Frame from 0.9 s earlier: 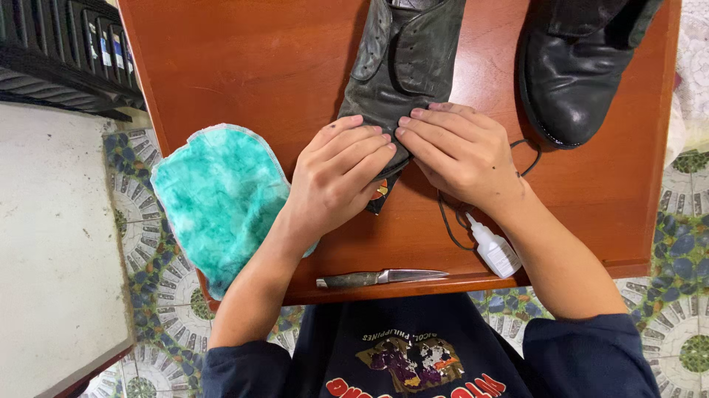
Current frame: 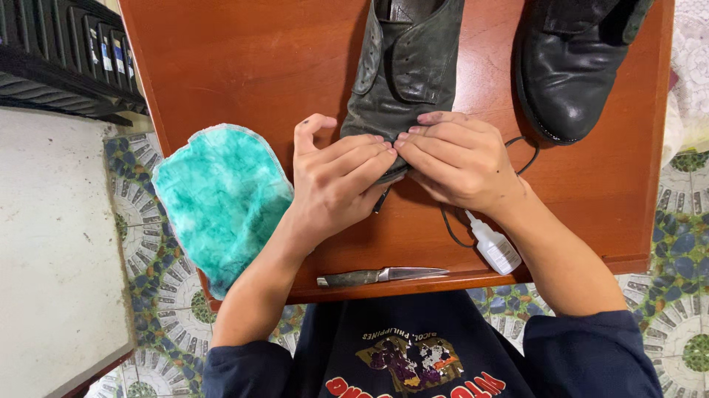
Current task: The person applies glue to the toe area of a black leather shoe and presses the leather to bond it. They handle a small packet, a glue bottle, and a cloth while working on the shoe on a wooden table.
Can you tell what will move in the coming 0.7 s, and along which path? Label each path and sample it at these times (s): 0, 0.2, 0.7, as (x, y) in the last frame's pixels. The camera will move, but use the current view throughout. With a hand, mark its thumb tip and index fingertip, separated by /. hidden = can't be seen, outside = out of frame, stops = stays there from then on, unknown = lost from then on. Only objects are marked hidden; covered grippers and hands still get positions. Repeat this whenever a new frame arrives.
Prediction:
right hand: (408, 161)/(401, 142) (400, 160)/(401, 142) (409, 139)/(403, 130)

